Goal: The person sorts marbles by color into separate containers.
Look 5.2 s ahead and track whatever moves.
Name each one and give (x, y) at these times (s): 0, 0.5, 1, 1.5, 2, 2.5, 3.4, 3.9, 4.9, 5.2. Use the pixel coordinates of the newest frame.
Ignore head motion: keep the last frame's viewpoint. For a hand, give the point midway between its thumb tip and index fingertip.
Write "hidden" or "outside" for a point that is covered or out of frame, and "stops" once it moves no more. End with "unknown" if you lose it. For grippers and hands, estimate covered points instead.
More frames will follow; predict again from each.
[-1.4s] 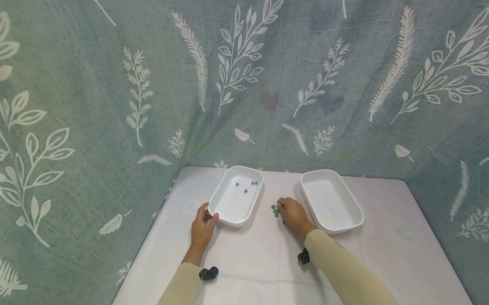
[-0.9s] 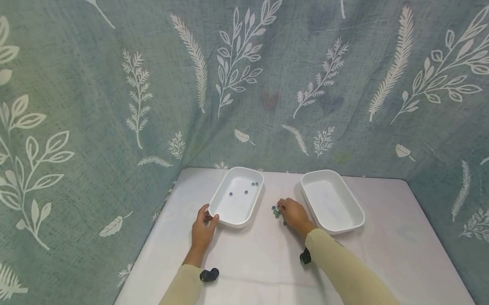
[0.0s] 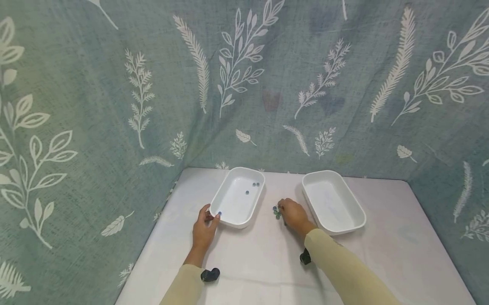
blue glass marble: hidden (280, 209) (281, 211) (277, 213) (267, 215) (258, 212) (246, 212) (244, 213) (228, 213) (228, 213)
right hand: (270, 207) (272, 205) (270, 206) (266, 208) (259, 209) (250, 210) (242, 210) (240, 213) (242, 215) (249, 213)

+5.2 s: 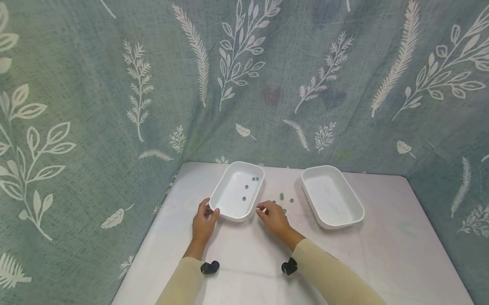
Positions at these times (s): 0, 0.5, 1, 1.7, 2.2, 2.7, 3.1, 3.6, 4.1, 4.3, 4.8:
blue glass marble: hidden hidden hidden (277, 207) (273, 206) (266, 208) (262, 208) (257, 207) (252, 207) (250, 207) (248, 208)
right hand: (248, 208) (264, 205) (267, 206) (268, 207) (264, 205) (255, 207) (251, 207) (247, 206) (243, 206) (241, 206) (237, 207)

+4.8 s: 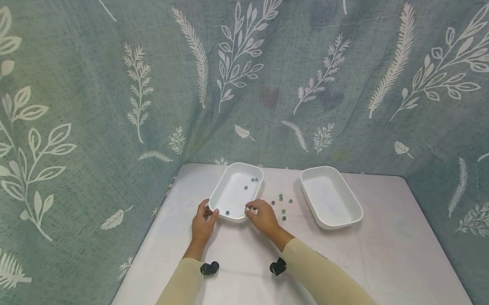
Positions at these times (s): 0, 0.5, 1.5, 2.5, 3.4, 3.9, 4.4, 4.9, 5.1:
blue glass marble: (247, 208) (244, 210) (242, 176) hidden hidden hidden hidden hidden hidden
right hand: (237, 208) (235, 209) (235, 210) (260, 202) (262, 200) (264, 202) (265, 203) (262, 202) (259, 203)

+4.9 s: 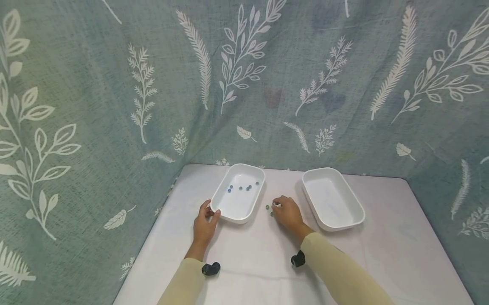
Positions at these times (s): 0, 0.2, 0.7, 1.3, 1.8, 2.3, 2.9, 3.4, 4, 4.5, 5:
blue glass marble: (274, 202) (271, 205) (265, 206) (257, 206) (253, 208) (250, 209) (251, 209) (232, 210) stops
right hand: (264, 203) (261, 204) (254, 206) (247, 205) (243, 208) (241, 209) (241, 210) (241, 209) (241, 209) (244, 213) (262, 209)

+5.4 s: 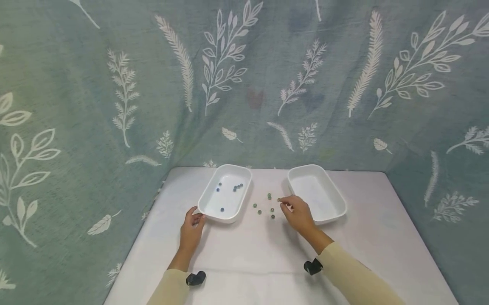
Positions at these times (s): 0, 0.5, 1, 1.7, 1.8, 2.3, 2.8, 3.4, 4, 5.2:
green glass marble: (273, 216) (273, 216) (273, 216) (273, 216) (273, 216) (273, 216) (273, 216) (273, 217) (273, 216) (282, 211)
left hand: (194, 210) (204, 226) (229, 232) (249, 225) (250, 224) (260, 219) (265, 215) (265, 217) (266, 216) (272, 213)
right hand: (272, 202) (309, 204) (334, 210) stops

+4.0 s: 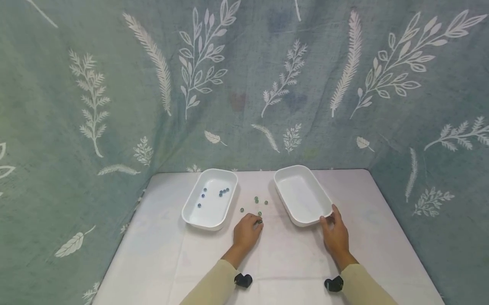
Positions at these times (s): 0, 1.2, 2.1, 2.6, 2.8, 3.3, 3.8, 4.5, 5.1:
green glass marble: (260, 221) (268, 218) (275, 192) (278, 186) (278, 182) (282, 182) (282, 181) (298, 187) (298, 187)
left hand: (253, 220) (259, 217) (266, 191) (269, 185) (268, 182) (271, 183) (270, 183) (270, 183) (267, 186)

